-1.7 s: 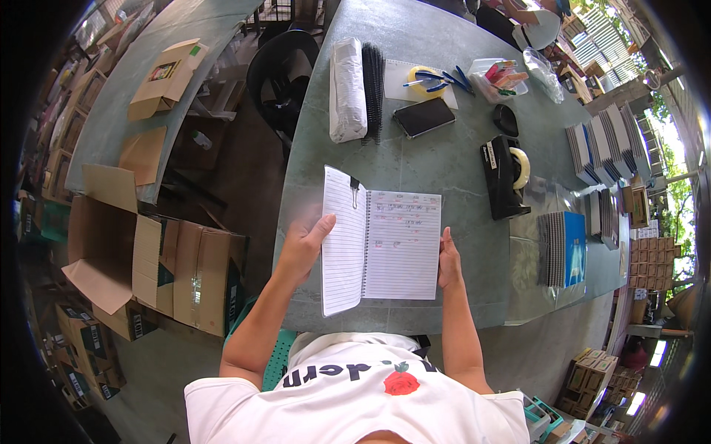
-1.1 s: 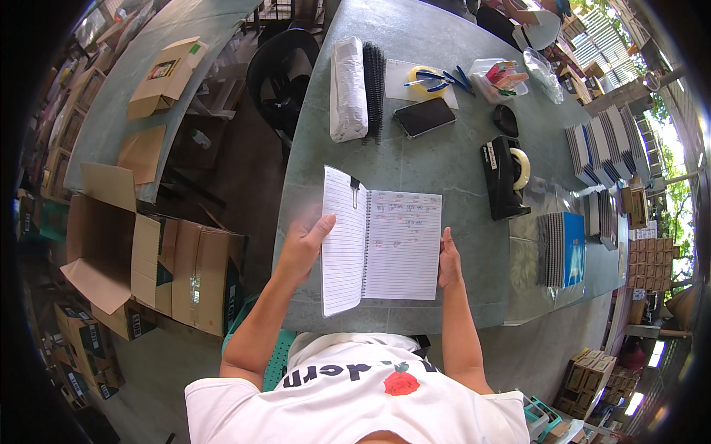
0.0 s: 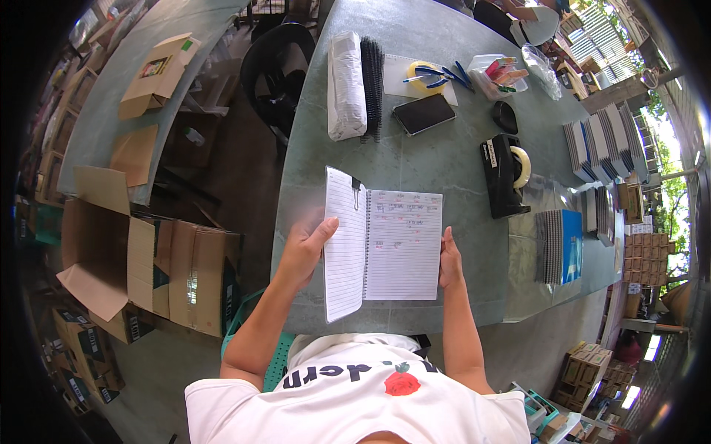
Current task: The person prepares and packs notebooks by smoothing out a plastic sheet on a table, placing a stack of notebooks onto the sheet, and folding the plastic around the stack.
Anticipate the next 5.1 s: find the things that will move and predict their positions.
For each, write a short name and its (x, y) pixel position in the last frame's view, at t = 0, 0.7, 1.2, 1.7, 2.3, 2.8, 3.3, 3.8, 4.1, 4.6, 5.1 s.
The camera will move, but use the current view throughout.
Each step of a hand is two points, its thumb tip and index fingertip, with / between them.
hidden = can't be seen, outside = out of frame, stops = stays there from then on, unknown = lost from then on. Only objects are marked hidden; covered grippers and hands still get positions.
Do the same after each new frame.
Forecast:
purple spiral notebook with binder clip: (382, 245) (383, 244) (384, 245) (390, 244) (280, 197) (127, 149) (136, 150) (136, 150) (136, 150) (136, 150) hidden
left hand: (333, 220)/(341, 214) (333, 220)/(343, 216) (336, 220)/(346, 218) (345, 219)/(356, 217) (255, 228)/(258, 207) (137, 165)/(126, 175) (208, 174)/(205, 159) (470, 263)/(470, 250) (493, 261)/(491, 250) (539, 274)/(540, 262) (532, 282)/(528, 276)
right hand: (448, 229)/(421, 233) (448, 229)/(421, 232) (448, 229)/(420, 233) (448, 229)/(423, 232) (364, 181)/(342, 180) (310, 235)/(315, 211) (332, 301)/(326, 291) (604, 414)/(591, 420) (621, 368)/(612, 367) (565, 275)/(571, 268) (556, 276)/(559, 270)

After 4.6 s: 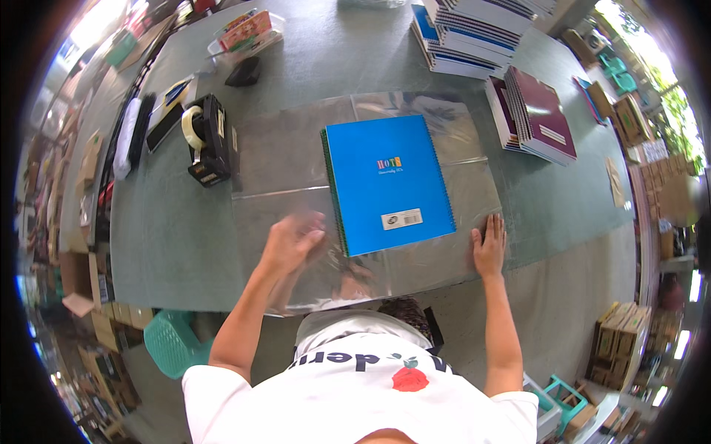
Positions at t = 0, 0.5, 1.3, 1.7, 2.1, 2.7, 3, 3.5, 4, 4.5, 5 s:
clear plastic wrapping sheet: (368, 193) (374, 195) (378, 192) (380, 193) (381, 188) (372, 188) (369, 186) (371, 188) (368, 186) (373, 189) (341, 195)
left hand: (318, 242)/(319, 223) (345, 257)/(332, 248) (317, 256)/(316, 243) (350, 222)/(349, 208) (354, 197)/(353, 185) (357, 170)/(333, 139) (395, 112)/(386, 71) (399, 156)/(412, 137) (394, 151)/(408, 132) (373, 103)/(363, 107) (253, 154)/(253, 149)
right hand: (476, 233)/(490, 219) (437, 238)/(441, 227) (472, 228)/(476, 213) (503, 195)/(483, 205) (480, 166)/(483, 175) (381, 185)/(393, 194) (378, 188)/(390, 196) (410, 183)/(406, 173) (394, 178)/(397, 167) (377, 188)/(384, 160) (368, 180)/(373, 152)

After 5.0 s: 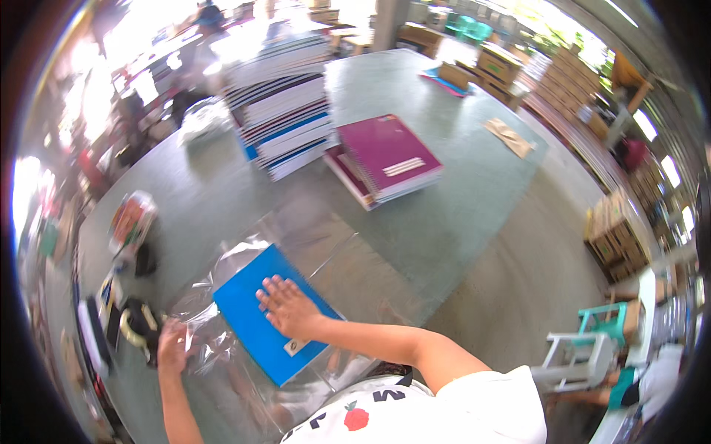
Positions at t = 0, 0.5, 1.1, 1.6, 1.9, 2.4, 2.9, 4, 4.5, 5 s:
clear plastic wrapping sheet: (261, 331) (270, 331) (279, 321) (277, 318) (278, 317) (279, 313) (280, 312) (280, 315) (262, 294) (269, 306)
left hand: (181, 331)/(180, 324) (212, 338)/(202, 339) (260, 303)/(262, 315) (303, 332)/(298, 309) (209, 292)/(204, 279) (159, 270)/(158, 272) (148, 342)/(152, 345) (283, 298)/(259, 297) (236, 325)/(214, 313) (205, 379)/(160, 321)
right hand: (268, 316)/(259, 292) (273, 322)/(262, 291) (307, 336)/(259, 287) (304, 335)/(270, 309) (306, 336)/(293, 308) (308, 331)/(299, 307) (300, 304)/(285, 289) (292, 302)/(281, 251) (302, 261)/(293, 247) (349, 312)/(313, 260)

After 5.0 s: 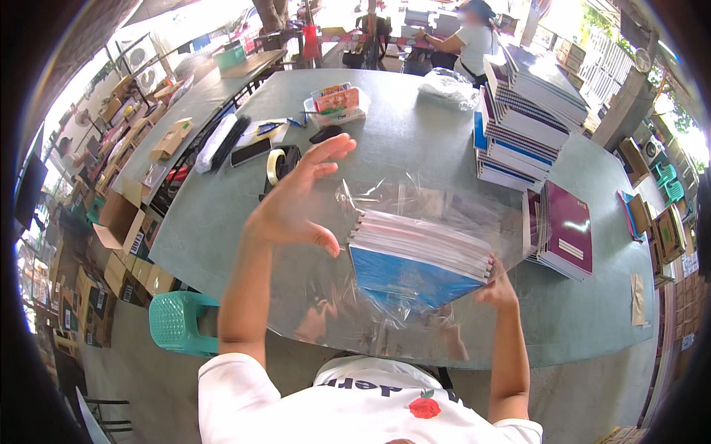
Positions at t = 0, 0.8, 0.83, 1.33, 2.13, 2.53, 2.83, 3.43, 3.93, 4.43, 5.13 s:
stack of blue-covered spiral notebooks: (418, 261) (435, 277) (435, 276) (425, 282) (416, 277) (416, 274) (414, 275) (411, 271) (410, 277) (416, 270) (406, 273)
clear plastic wrapping sheet: (418, 250) (440, 276) (440, 277) (423, 282) (416, 277) (419, 270) (414, 272) (411, 268) (414, 265) (416, 270) (407, 273)
left hand: (354, 244)/(369, 174) (385, 277)/(403, 235) (372, 291)/(393, 252) (354, 310)/(414, 290) (419, 271)/(419, 267) (359, 267)/(374, 247) (411, 288)/(408, 265) (437, 207)/(461, 169) (388, 261)/(390, 202) (384, 285)/(412, 261) (381, 239)/(380, 205)
right hand: (472, 304)/(473, 249) (457, 304)/(473, 265) (459, 303)/(473, 265) (440, 309)/(480, 263) (441, 308)/(433, 283) (431, 295)/(428, 282) (427, 338)/(427, 297) (437, 298)/(425, 285) (438, 275)/(451, 249) (455, 285)/(447, 255) (428, 296)/(412, 234)

